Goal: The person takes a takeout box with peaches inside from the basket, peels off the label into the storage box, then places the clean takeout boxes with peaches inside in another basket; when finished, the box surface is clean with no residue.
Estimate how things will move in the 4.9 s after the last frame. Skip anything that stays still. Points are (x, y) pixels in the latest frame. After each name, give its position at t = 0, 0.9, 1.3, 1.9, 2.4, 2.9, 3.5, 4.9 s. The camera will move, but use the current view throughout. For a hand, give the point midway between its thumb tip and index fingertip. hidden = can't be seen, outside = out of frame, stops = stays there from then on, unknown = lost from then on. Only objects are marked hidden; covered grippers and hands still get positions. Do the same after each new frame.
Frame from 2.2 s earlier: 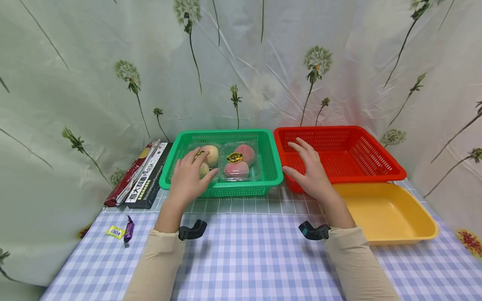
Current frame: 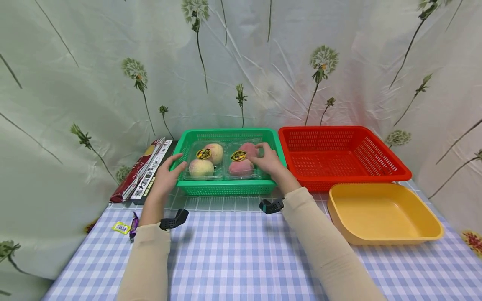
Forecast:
clear takeout box with pink peaches: (244, 160) (243, 162) (244, 162) (249, 150) (270, 153) (278, 174) (278, 205) (273, 226)
round black and yellow label: (239, 156) (234, 160) (235, 162) (242, 149) (267, 151) (278, 173) (280, 207) (276, 224)
right hand: (250, 151) (243, 153) (246, 152) (261, 137) (291, 140) (295, 153) (287, 181) (277, 199)

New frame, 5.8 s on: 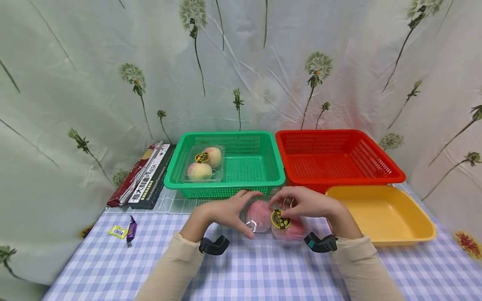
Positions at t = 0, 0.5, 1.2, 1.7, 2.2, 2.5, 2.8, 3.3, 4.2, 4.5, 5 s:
round black and yellow label: (280, 219) (281, 220) (281, 220) (282, 219) (282, 220) (282, 218) (280, 217) (281, 212) (348, 199) (343, 207) (340, 211)
right hand: (274, 214) (276, 216) (278, 219) (276, 221) (275, 221) (278, 225) (281, 223) (286, 218) (348, 198) (344, 206) (346, 203)

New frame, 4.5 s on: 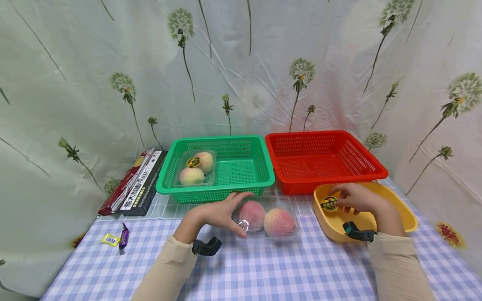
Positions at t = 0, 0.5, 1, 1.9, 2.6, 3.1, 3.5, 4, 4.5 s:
clear takeout box with pink peaches: (266, 219) (266, 219) (267, 220) (282, 229) (292, 237) (293, 244) (295, 241) (296, 198) (306, 156)
left hand: (249, 215) (249, 215) (247, 213) (263, 201) (272, 213) (279, 222) (278, 218) (272, 184) (287, 148)
right hand: (332, 203) (333, 200) (348, 183) (366, 172) stops

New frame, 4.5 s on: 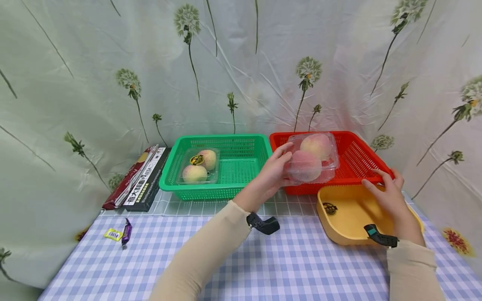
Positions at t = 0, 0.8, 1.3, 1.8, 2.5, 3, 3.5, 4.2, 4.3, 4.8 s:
clear takeout box with pink peaches: (311, 157) (313, 161) (321, 163) (330, 165) stops
left hand: (292, 148) (306, 154) unknown
right hand: (370, 176) (369, 177) (369, 177) (369, 176) (369, 177) (369, 177) (369, 178) (368, 162) (359, 160) (285, 165)

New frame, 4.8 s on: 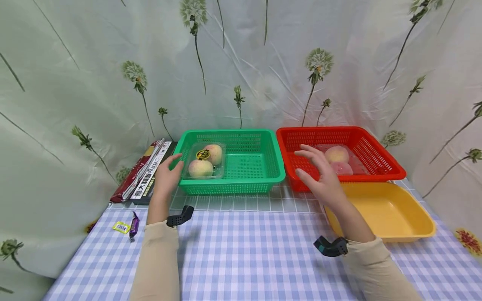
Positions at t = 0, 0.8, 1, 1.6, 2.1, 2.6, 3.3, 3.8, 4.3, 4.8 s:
clear takeout box with yellowish peaches: (206, 161) (206, 161) (206, 161) (205, 160) (207, 159) (210, 160) (222, 150) (241, 157) (260, 191) (265, 214)
round black and yellow label: (203, 155) (203, 155) (203, 155) (203, 154) (204, 153) (207, 153) (218, 143) (242, 148) (260, 185) (262, 210)
right hand: (294, 162) (230, 156) (224, 157) (217, 160) (219, 161) (221, 159) (238, 146) (266, 147) (281, 172) (276, 190)

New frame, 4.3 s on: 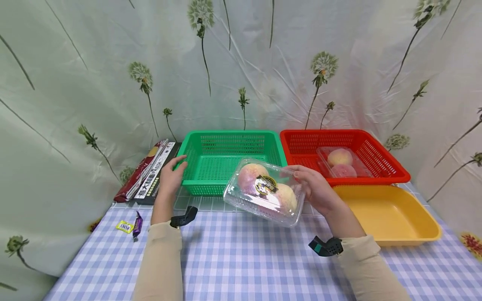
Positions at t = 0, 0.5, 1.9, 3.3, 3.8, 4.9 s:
clear takeout box with yellowish peaches: (265, 191) (270, 214) (279, 219) hidden hidden hidden
round black and yellow label: (266, 186) (267, 211) (277, 211) (303, 205) (349, 188) (358, 208)
left hand: (181, 158) (180, 151) (267, 216) unknown
right hand: (286, 173) (281, 191) (281, 201) (301, 201) (349, 184) (364, 197)

